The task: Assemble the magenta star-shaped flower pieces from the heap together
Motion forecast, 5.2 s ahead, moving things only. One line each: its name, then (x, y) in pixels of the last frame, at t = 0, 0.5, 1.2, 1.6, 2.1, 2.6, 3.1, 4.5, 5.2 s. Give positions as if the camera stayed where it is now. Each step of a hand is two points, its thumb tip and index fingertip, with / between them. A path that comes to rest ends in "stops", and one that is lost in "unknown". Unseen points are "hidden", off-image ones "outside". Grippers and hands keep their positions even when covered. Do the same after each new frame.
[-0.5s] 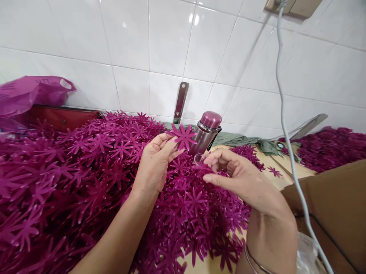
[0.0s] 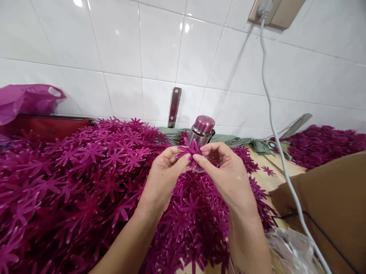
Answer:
magenta star-shaped flower piece: (205, 163) (210, 152) (215, 150) (217, 149) hidden hidden hidden hidden hidden
left hand: (196, 153)/(192, 150) (187, 148)/(182, 151) (199, 156)/(193, 147) (192, 152)/(184, 146) (195, 153)/(186, 145) (184, 147)/(184, 148) (195, 153)/(193, 147) (200, 160)/(200, 149) (197, 154)/(193, 155)
right hand: (195, 154)/(203, 152) (202, 151)/(211, 151) (201, 145)/(194, 155) (215, 146)/(211, 153) (197, 163)/(200, 154) (195, 155)/(200, 152) (200, 149)/(197, 157) (200, 154)/(205, 149) (201, 151)/(197, 159)

